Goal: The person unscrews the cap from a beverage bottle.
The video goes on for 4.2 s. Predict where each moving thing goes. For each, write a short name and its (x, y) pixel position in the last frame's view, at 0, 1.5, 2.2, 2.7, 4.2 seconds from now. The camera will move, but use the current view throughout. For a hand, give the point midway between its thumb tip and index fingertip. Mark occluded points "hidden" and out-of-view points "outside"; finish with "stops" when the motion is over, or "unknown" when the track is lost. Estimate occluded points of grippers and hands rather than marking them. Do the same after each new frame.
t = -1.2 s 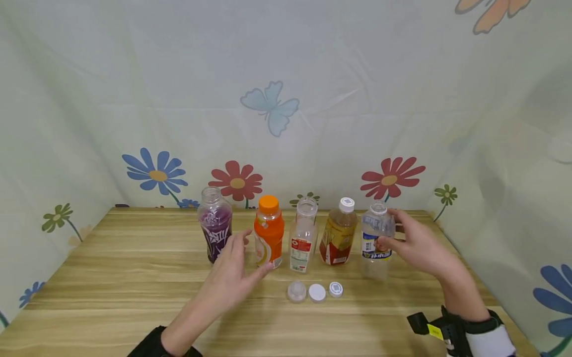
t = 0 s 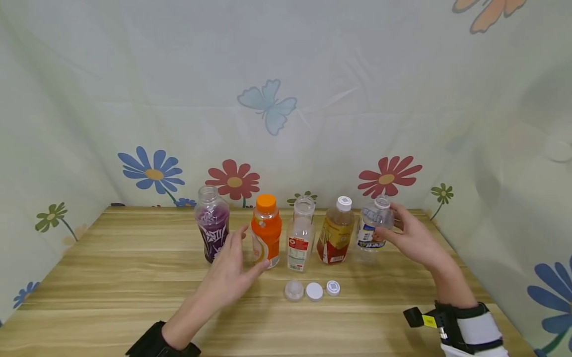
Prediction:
orange-labeled bottle: (266, 234) (266, 234) (266, 236) (269, 242) (278, 270)
orange bottle cap: (265, 202) (265, 202) (267, 203) (275, 212) (311, 252)
left hand: (263, 241) (269, 221) (272, 226) (275, 234) (284, 265)
right hand: (382, 214) (380, 202) (350, 219) (333, 232) (308, 245)

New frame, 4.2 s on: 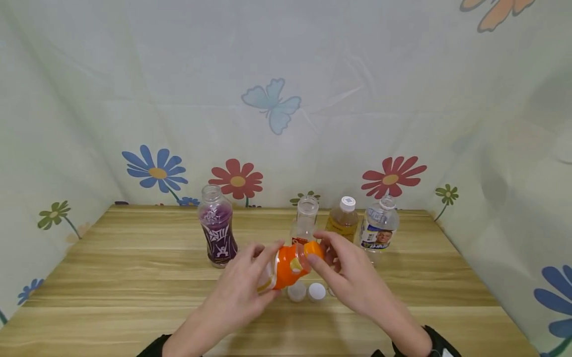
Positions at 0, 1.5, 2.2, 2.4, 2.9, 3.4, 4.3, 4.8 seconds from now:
right hand: (312, 245) (319, 243) (318, 247) (318, 248) (319, 245) (326, 253) stops

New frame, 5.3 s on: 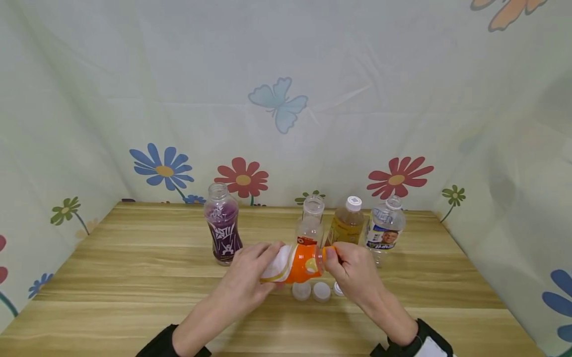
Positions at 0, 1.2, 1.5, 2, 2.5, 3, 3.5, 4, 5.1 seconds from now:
orange bottle cap: (328, 256) (326, 250) (325, 252) (324, 251) (322, 248) stops
right hand: (334, 257) (327, 248) (325, 243) (323, 245) (321, 244) (319, 245) (320, 246) (320, 248) (323, 241)

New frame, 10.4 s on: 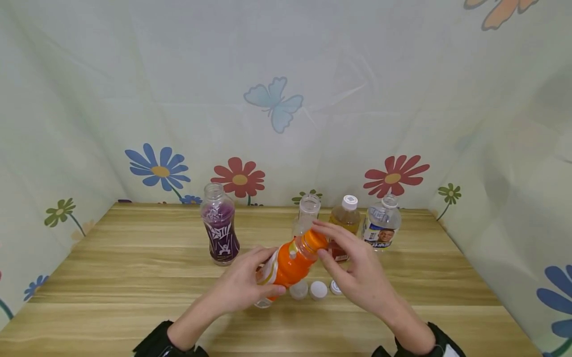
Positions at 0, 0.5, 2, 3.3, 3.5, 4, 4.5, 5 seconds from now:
orange bottle cap: (316, 240) (318, 246) (319, 246) (321, 251) (321, 252) (321, 250) (328, 244) (340, 243)
right hand: (318, 239) (321, 240) (318, 246) (317, 247) (317, 248) (320, 248) (327, 242) (337, 240)

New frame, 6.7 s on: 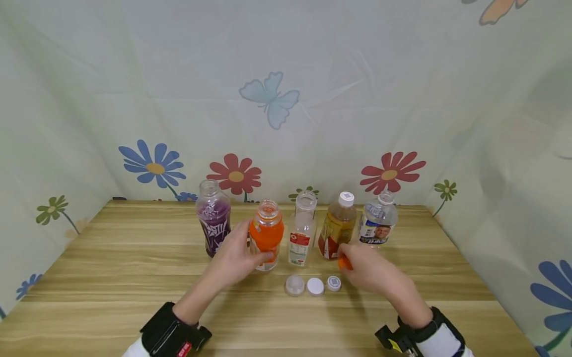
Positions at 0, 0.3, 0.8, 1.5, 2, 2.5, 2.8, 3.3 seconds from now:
orange bottle cap: (344, 263) (345, 267) (347, 272) (346, 278) (347, 279) stops
left hand: (274, 236) (272, 233) (270, 231) (265, 225) (264, 223) (265, 225) (264, 226) (264, 232)
right hand: (344, 262) (345, 268) (347, 272) (348, 277) (345, 276) (341, 242) (347, 222) (349, 205)

